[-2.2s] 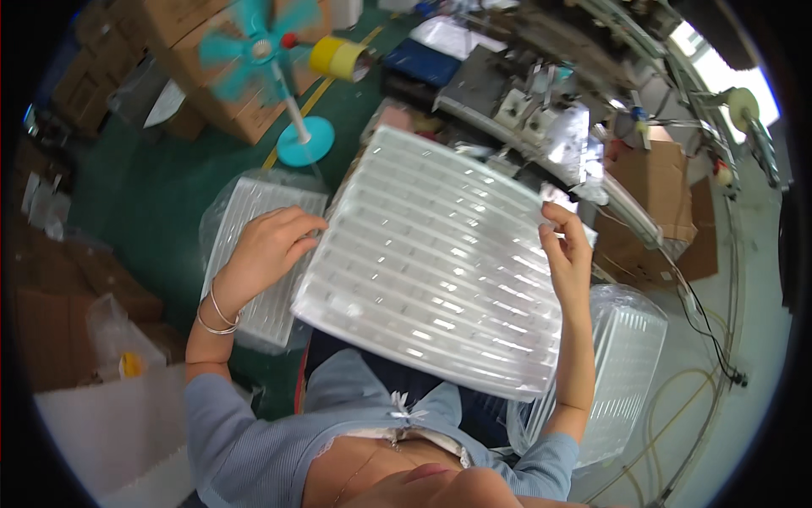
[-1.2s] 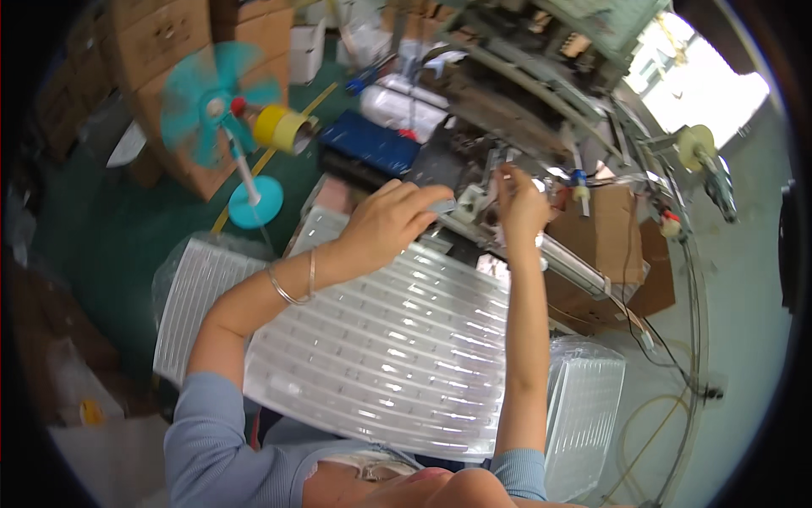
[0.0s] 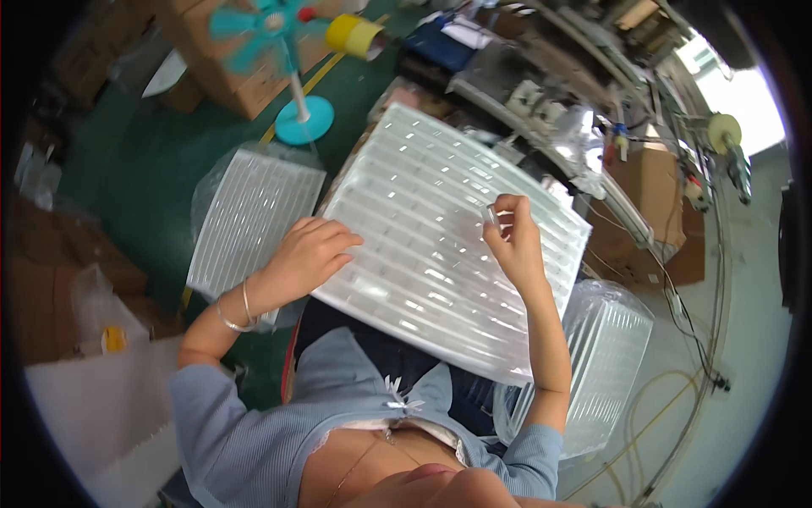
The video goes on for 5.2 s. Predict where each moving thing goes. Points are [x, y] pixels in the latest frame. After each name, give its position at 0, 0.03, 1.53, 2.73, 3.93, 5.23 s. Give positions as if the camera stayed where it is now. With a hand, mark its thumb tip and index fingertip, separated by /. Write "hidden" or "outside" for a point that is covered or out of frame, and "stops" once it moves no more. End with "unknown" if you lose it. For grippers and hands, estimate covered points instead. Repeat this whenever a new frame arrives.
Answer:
left hand: [345, 261]/[355, 245] [351, 249]/[361, 232] [341, 272]/[359, 261] [318, 233]/[328, 218] [353, 242]/[360, 226] [579, 125]/[585, 105]
right hand: [483, 227]/[491, 209] [495, 223]/[504, 209] [638, 286]/[648, 278] [447, 486]/[441, 498] [462, 471]/[470, 484] [616, 221]/[624, 210]

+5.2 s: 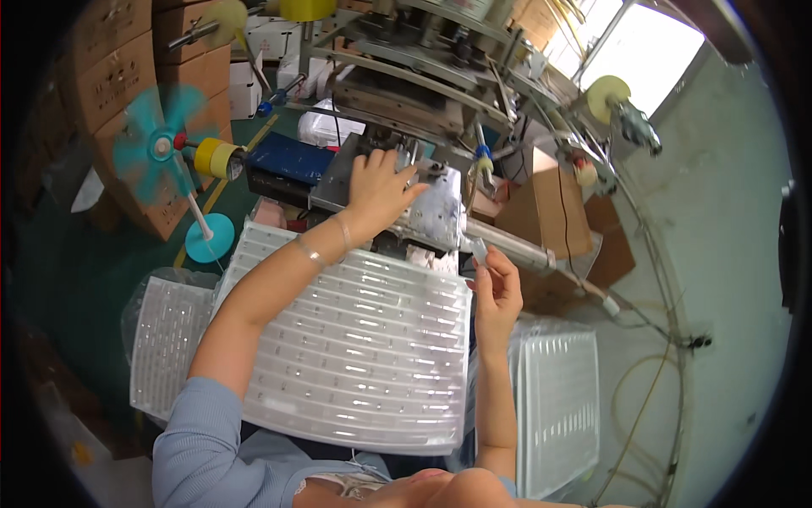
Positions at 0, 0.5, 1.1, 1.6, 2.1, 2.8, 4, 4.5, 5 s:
small clear plastic tube: hidden [291, 234] [293, 396] hidden hidden hidden hidden hidden hidden
small clear plastic tube: [480, 251] [419, 169] hidden hidden hidden [336, 384] hidden hidden hidden
small clear plastic tube: hidden hidden hidden hidden [431, 251] [415, 162] hidden hidden [326, 257]
small clear plastic tube: hidden hidden hidden hidden hidden hidden hidden [450, 231] [422, 168]
left hand: [416, 187]/[417, 165] [292, 248]/[297, 224] [279, 403]/[281, 398] [275, 378]/[276, 365] [360, 201]/[358, 181] [317, 394]/[335, 379] outside [394, 183]/[390, 164] [332, 264]/[331, 256]
right hand: [479, 268]/[487, 253] [410, 169]/[412, 159] [324, 400]/[309, 392] [326, 405]/[308, 388] [429, 262]/[430, 245] [407, 170]/[414, 158] [353, 406]/[346, 389] [453, 244]/[456, 227] [411, 169]/[416, 161]

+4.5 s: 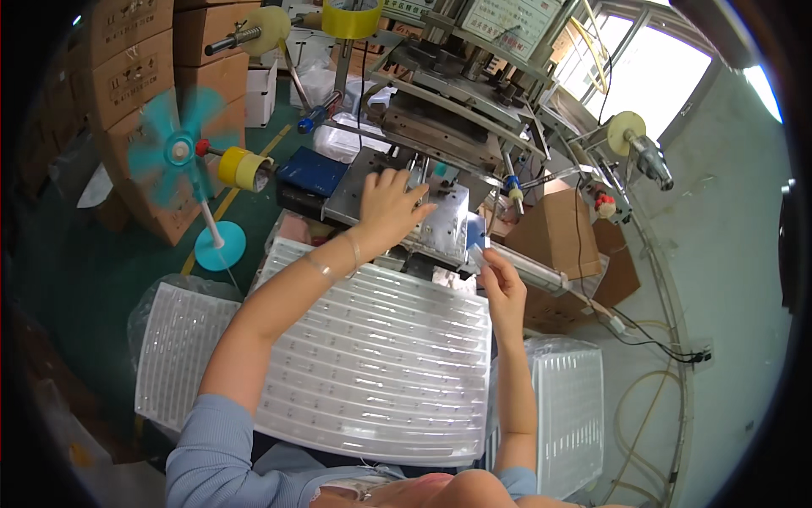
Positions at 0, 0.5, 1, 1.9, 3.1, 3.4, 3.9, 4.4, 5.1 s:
small clear plastic tube: hidden [366, 281] [369, 429] hidden hidden hidden hidden hidden hidden
small clear plastic tube: [478, 257] [452, 196] hidden hidden [384, 426] [391, 432] hidden hidden hidden
small clear plastic tube: hidden hidden hidden [473, 327] hidden hidden hidden hidden [408, 365]
small clear plastic tube: hidden hidden hidden hidden hidden hidden [462, 346] [475, 262] hidden
left hand: [429, 210]/[424, 191] [373, 288]/[371, 280] [346, 437]/[364, 423] [347, 386]/[360, 362] [366, 428]/[387, 412] [373, 442]/[382, 433] [364, 396]/[375, 377] [424, 212]/[419, 190] [386, 369]/[408, 352]
right hand: [481, 269]/[484, 253] [441, 196]/[446, 188] [416, 386]/[410, 376] [475, 336]/[475, 321] [468, 273]/[480, 256] [423, 429]/[411, 420] [455, 356]/[460, 346] [472, 274]/[478, 257] [444, 209]/[459, 193]

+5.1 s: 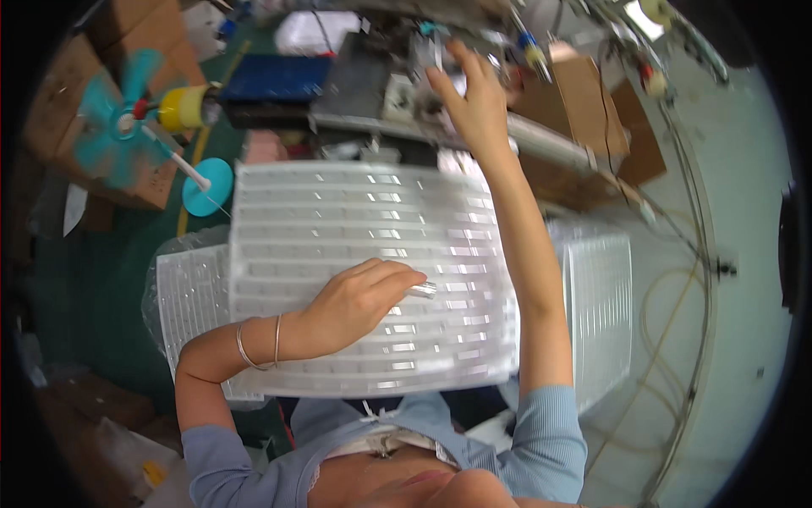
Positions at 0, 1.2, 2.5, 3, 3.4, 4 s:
small clear plastic tube: hidden hidden [537, 283] [544, 281] [544, 279] [501, 113]
left hand: [397, 299]/[420, 274] [385, 283]/[394, 258] [439, 371]/[456, 354] [464, 368]/[481, 351] [490, 359]/[490, 354] [495, 358]/[496, 349]
right hand: [436, 79]/[452, 57] [462, 360]/[452, 354] [535, 294]/[539, 279] [545, 296]/[548, 277] [549, 295]/[553, 276] [504, 129]/[511, 108]

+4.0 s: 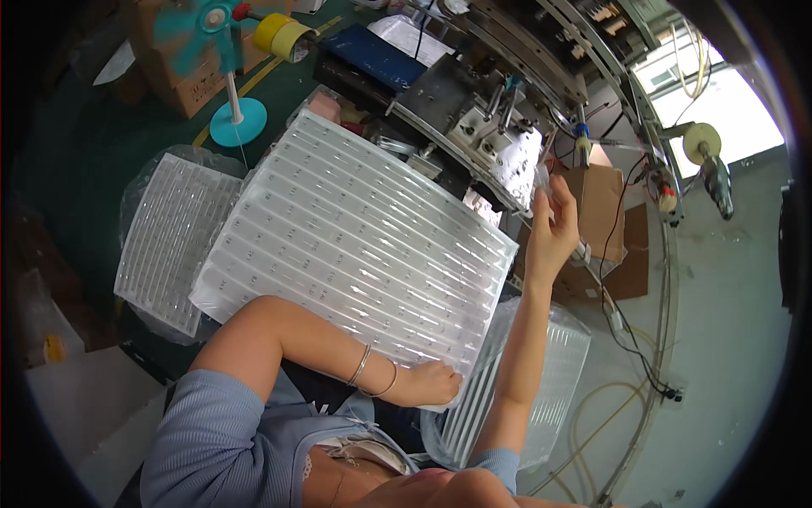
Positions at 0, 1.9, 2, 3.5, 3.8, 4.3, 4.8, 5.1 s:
small clear plastic tube: hidden hidden hidden [422, 328] [431, 360] hidden hidden hidden
small clear plastic tube: hidden hidden hidden hidden [449, 381] [532, 314] [527, 131] [504, 108]
left hand: [438, 392]/[442, 385] [458, 134]/[462, 105] [464, 126]/[467, 98] [417, 336]/[433, 323] [416, 366]/[428, 356] [430, 317]/[447, 292] [489, 131]/[502, 114] [465, 130]/[485, 113]
right hand: [538, 193]/[550, 179] [508, 217]/[512, 204] [511, 212]/[515, 200] [419, 379]/[425, 368] [446, 384]/[459, 377] [528, 331]/[535, 322] [521, 141]/[531, 130] [499, 113]/[505, 105]

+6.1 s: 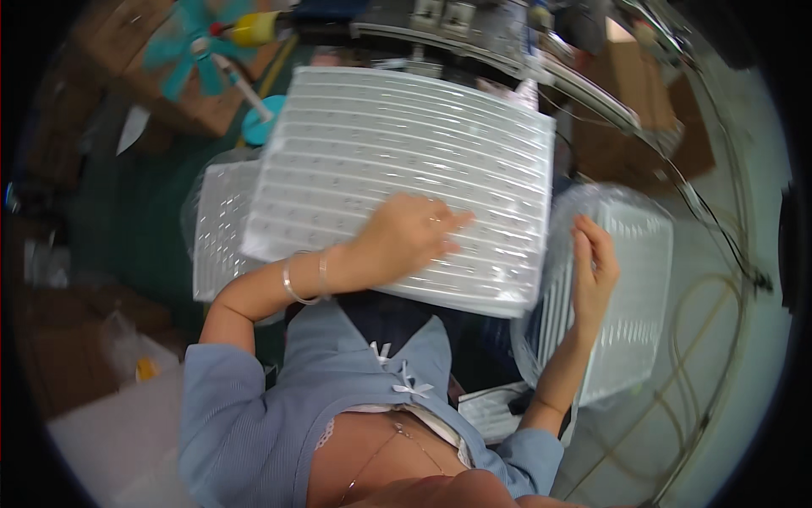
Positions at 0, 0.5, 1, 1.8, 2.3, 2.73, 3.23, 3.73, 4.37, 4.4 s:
small clear plastic tube: hidden hidden hidden [436, 4] [244, 196] [277, 242] hidden hidden hidden hidden
small clear plastic tube: hidden hidden [303, 184] [479, 5] hidden hidden hidden hidden hidden hidden
small clear plastic tube: hidden hidden hidden hidden hidden hidden [390, 162] [518, 73] hidden hidden
left hand: [443, 243]/[460, 217] [294, 261]/[289, 258] [299, 194]/[295, 190] [435, 16]/outside [249, 208]/[239, 187] [271, 257]/[274, 240] [257, 224]/[251, 203] [443, 23]/outside [331, 102]/[336, 80] [327, 106]/[332, 85]
right hand: [577, 235]/[576, 224] [432, 189]/[428, 176] [337, 207]/[330, 170] [479, 6]/outside [528, 80]/[535, 64] [356, 261]/[335, 244] [386, 171]/[392, 151] [517, 87]/[522, 70] [464, 3]/[470, 1] outside

